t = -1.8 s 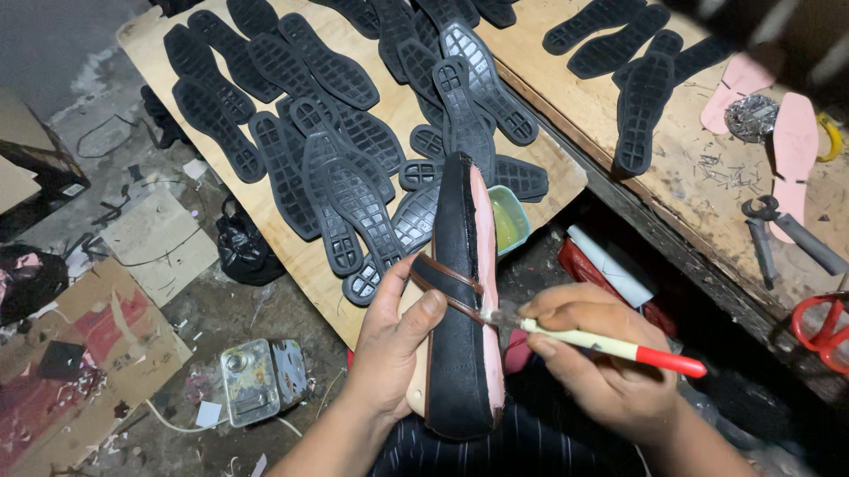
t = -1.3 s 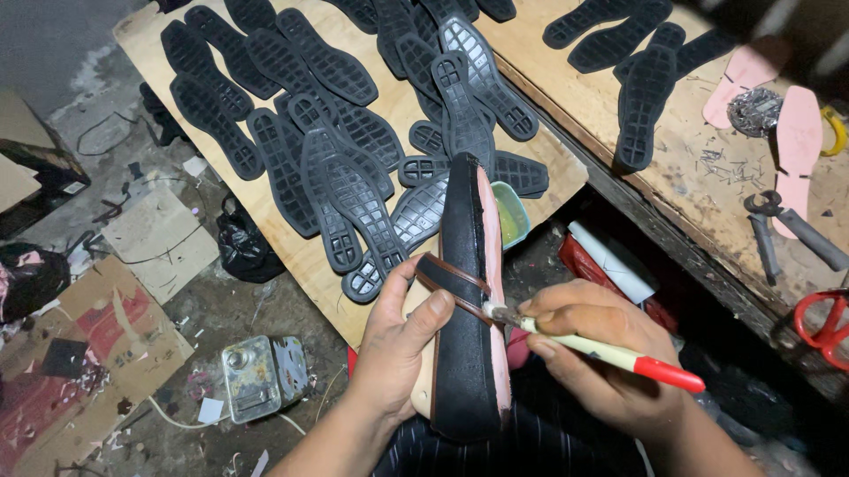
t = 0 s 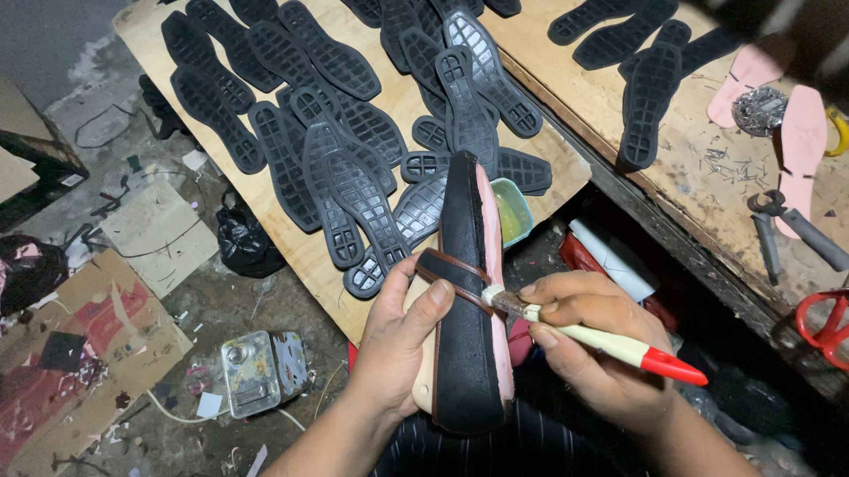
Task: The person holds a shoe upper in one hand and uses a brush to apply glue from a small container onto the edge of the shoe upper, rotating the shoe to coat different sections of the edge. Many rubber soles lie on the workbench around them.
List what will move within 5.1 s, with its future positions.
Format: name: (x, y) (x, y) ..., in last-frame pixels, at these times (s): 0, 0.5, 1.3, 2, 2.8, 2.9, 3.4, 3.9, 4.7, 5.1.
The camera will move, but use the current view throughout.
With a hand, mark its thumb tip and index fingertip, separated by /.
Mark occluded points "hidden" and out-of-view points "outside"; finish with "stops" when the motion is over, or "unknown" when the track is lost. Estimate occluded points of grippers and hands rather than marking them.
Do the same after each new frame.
black shoe upper on a last with brown strap and pink insole: (467, 293) (462, 288) (465, 289) (462, 279) (427, 272) (428, 274) (421, 254) (455, 255) (467, 262) (464, 263)
cream glue brush with red tip: (594, 338) (592, 375) (607, 334) (590, 361) (523, 209) (513, 205) (556, 239) (590, 342) (594, 347) (607, 342)
left hand: (442, 282)/(447, 258) (436, 276)/(439, 250) (450, 293)/(434, 253) (446, 288)/(422, 245) (377, 292)/(422, 260) (391, 305)/(417, 257) (391, 291)/(388, 247) (435, 288)/(423, 238) (449, 299)/(434, 245) (446, 297)/(430, 244)
right hand: (541, 332)/(551, 311) (536, 349)/(552, 334) (546, 336)/(563, 311) (532, 347)/(548, 328) (510, 219)/(515, 208) (499, 218)/(508, 207) (537, 246)/(535, 243) (544, 339)/(546, 317) (542, 337)/(554, 315) (553, 338)/(556, 315)

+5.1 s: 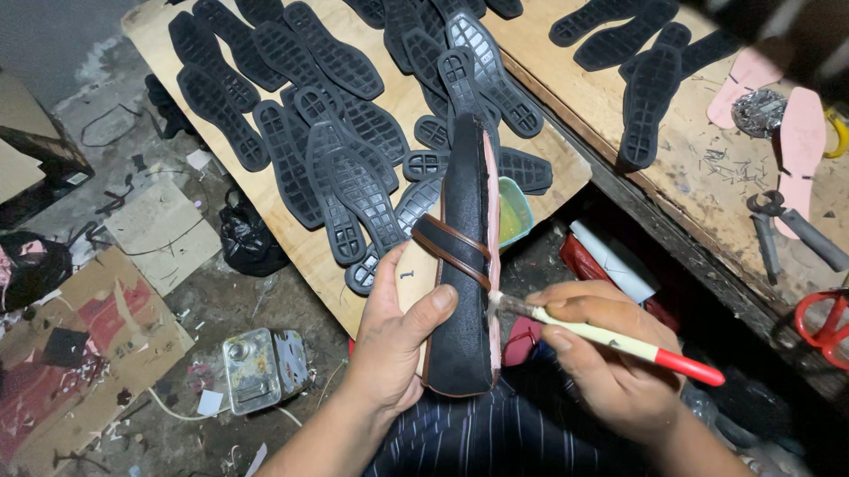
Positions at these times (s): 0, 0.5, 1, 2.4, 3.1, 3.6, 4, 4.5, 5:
cream glue brush with red tip: (605, 338) (596, 338) (609, 348) (598, 344) (605, 357) (594, 347) (592, 353) (600, 353) (594, 345)
left hand: (446, 292)/(431, 241) (449, 285)/(433, 242) (446, 284)/(436, 241) (445, 273)/(439, 242) (439, 264)/(451, 246) (440, 264)/(458, 249) (435, 259)/(461, 252) (431, 260)/(466, 260) (433, 259)/(467, 262)
right hand: (552, 334)/(555, 311) (548, 339)/(545, 318) (557, 340)/(564, 316) (554, 340)/(551, 319) (556, 354)/(555, 333) (547, 344)/(548, 322) (545, 353)/(543, 330) (555, 357)/(551, 338) (549, 347)/(546, 327)

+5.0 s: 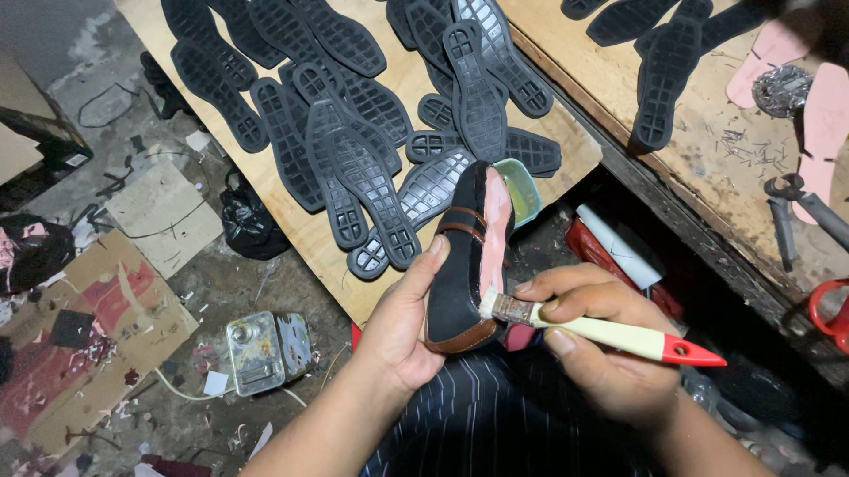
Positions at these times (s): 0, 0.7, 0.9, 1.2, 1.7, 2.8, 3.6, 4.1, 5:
black shoe upper on a last with brown strap and pink insole: (468, 258) (469, 260) (469, 261) (466, 284) (466, 309) (378, 259) (426, 267) (446, 275) (443, 275)
cream glue brush with red tip: (602, 333) (600, 335) (621, 310) (727, 213) (606, 202) (524, 194) (615, 244) (595, 307) (598, 309)
left hand: (437, 244)/(472, 247) (431, 249)/(469, 251) (428, 255)/(470, 241) (396, 282)/(457, 239) (348, 308)/(449, 264) (374, 286)/(358, 220) (451, 313)/(410, 235) (473, 330)/(443, 240) (472, 331)/(429, 242)
right hand: (555, 335)/(553, 314) (552, 336)/(551, 320) (573, 301)/(580, 280) (678, 205)/(697, 174) (562, 265)/(598, 170) (515, 204)/(519, 191) (597, 255)/(596, 230) (557, 304)/(566, 276) (556, 307)/(563, 282)

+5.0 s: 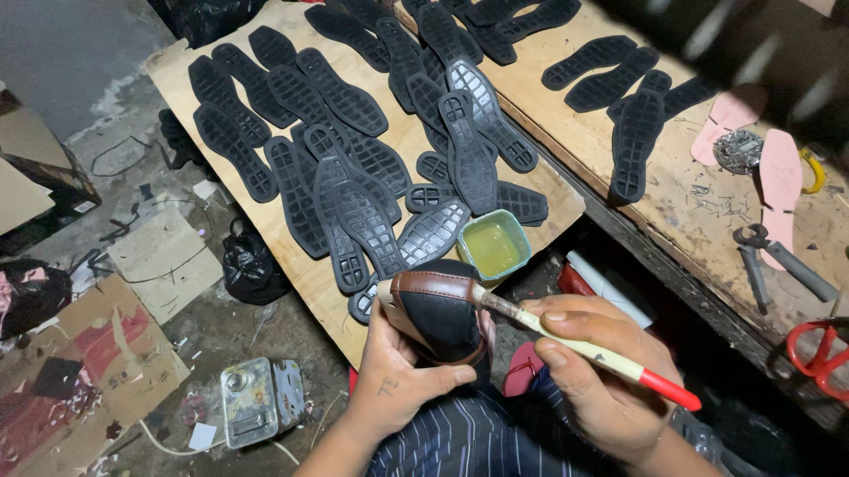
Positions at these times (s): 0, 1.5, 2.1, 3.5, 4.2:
black shoe upper on a last with brown strap and pink insole: (440, 318) (444, 316) (446, 314) (451, 313) (425, 343)
cream glue brush with red tip: (586, 348) (570, 344) (568, 339) (549, 329) (564, 281)
left hand: (469, 373)/(427, 286) (472, 367)/(427, 280) (471, 361)/(427, 279) (472, 351)/(433, 278) (396, 314)/(421, 266)
right hand: (547, 347)/(553, 323) (533, 337)/(544, 315) (534, 332)/(541, 312) (522, 330)/(527, 308) (532, 284)/(538, 261)

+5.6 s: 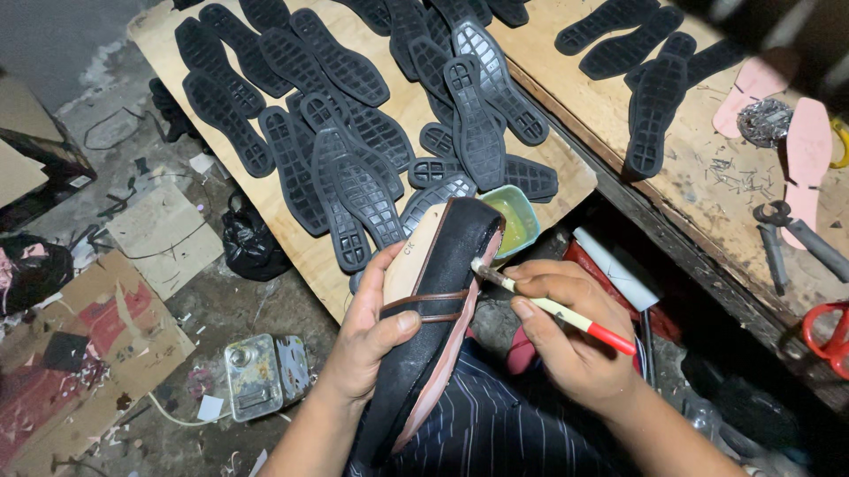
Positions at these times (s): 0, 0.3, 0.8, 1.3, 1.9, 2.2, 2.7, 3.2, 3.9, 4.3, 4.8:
black shoe upper on a last with brown strap and pink insole: (427, 329) (428, 329) (427, 331) (430, 326) (428, 328) (428, 278) (439, 277) (446, 276) (385, 247) (392, 259) (396, 278)
cream glue brush with red tip: (553, 307) (549, 317) (562, 319) (530, 345) (577, 270) (515, 372) (544, 301) (547, 284) (618, 277) (615, 292) (593, 285)
left hand: (414, 318)/(414, 244) (410, 314)/(414, 244) (401, 299)/(421, 253) (412, 298)/(421, 247) (406, 299)/(426, 253) (405, 234)/(439, 225) (413, 236)/(459, 229) (426, 234)/(461, 220) (427, 187)/(421, 149) (352, 237)/(436, 227) (354, 250)/(435, 251)
right hand: (523, 308)/(526, 289) (519, 321)/(520, 303) (528, 322)/(531, 300) (496, 340)/(499, 320) (542, 274)/(543, 256) (485, 376)/(483, 358) (508, 312)/(506, 298) (516, 288)/(515, 273) (623, 277)/(603, 263) (629, 287)/(610, 280) (601, 284)/(586, 270)

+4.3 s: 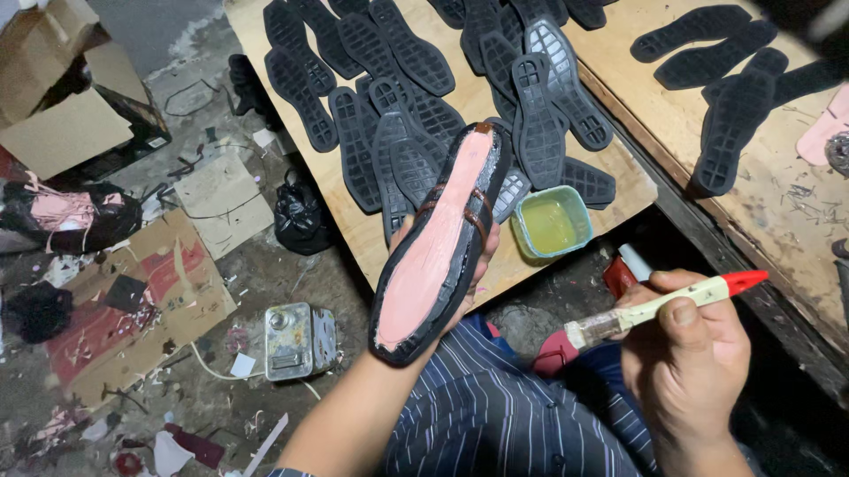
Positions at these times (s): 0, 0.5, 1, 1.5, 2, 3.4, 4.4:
black shoe upper on a last with brown strap and pink insole: (440, 242) (440, 263) (461, 323) (465, 254) (438, 260) (504, 311) (500, 312)
cream glue brush with red tip: (666, 306) (641, 298) (615, 283) (620, 288) (613, 246) (655, 341) (639, 358)
left hand: (405, 216)/(487, 217) (403, 230)/(481, 242) (428, 265)/(507, 292) (471, 329)/(487, 286) (402, 276)/(430, 228) (490, 292)/(499, 247) (489, 294)/(490, 252)
right hand: (683, 302)/(662, 294) (651, 298)/(636, 281) (588, 311)/(592, 247) (576, 313)/(579, 274) (603, 253)/(591, 232) (602, 333)/(616, 303) (580, 343)/(598, 319)

